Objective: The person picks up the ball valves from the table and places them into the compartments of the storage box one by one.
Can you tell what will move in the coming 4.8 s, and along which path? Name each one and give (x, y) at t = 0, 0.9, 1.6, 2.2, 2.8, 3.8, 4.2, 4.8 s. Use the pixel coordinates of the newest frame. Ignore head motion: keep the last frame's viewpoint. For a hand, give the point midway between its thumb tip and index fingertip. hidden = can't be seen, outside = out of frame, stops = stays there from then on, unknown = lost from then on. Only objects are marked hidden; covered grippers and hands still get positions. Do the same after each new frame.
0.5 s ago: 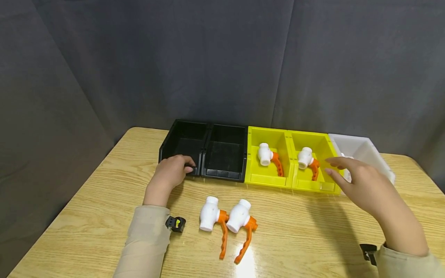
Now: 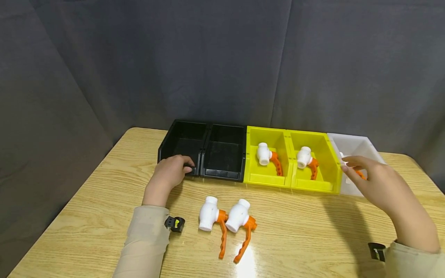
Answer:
left hand: (195, 166) (195, 166) (195, 166) (193, 158) (189, 146) (210, 163) (218, 174) (243, 201)
right hand: (334, 163) (346, 169) (343, 181) stops

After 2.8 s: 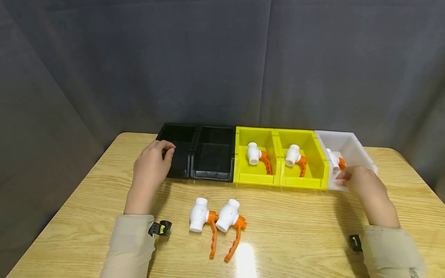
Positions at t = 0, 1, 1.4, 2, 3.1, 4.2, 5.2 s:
white ball valve with orange handle: (230, 218) (230, 218) (230, 218) (230, 218) (230, 219) (232, 218) (228, 209)
left hand: (178, 149) (199, 165) (208, 175) (231, 201) (240, 221) (240, 221) (235, 208)

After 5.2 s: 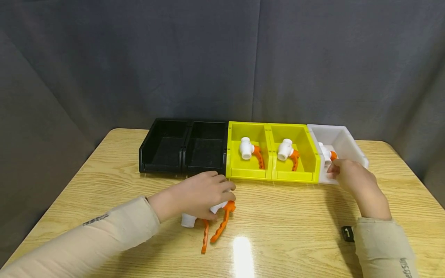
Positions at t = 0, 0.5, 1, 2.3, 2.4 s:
white ball valve with orange handle: (220, 204) (212, 189) (203, 175) (202, 145) (203, 143)
left hand: (227, 203) (221, 192) (212, 178) (210, 150) (211, 148)

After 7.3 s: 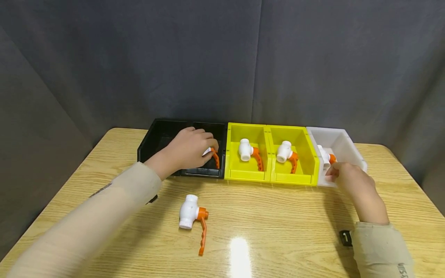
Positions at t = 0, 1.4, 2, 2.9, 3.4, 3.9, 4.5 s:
left hand: (215, 151) (208, 200) (202, 214) (201, 214) (202, 213) (200, 212) (196, 212)

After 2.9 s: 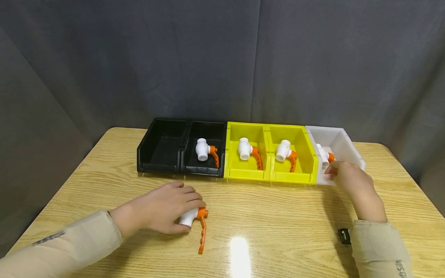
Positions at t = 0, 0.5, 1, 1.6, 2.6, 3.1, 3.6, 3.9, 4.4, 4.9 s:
white ball valve with orange handle: (191, 212) (191, 213) (190, 211) (187, 212) (170, 198) (163, 186) (158, 172) (156, 162) (158, 148) (158, 140)
left hand: (201, 212) (202, 212) (200, 211) (196, 211) (179, 195) (172, 186) (169, 174) (166, 164) (167, 152) (167, 143)

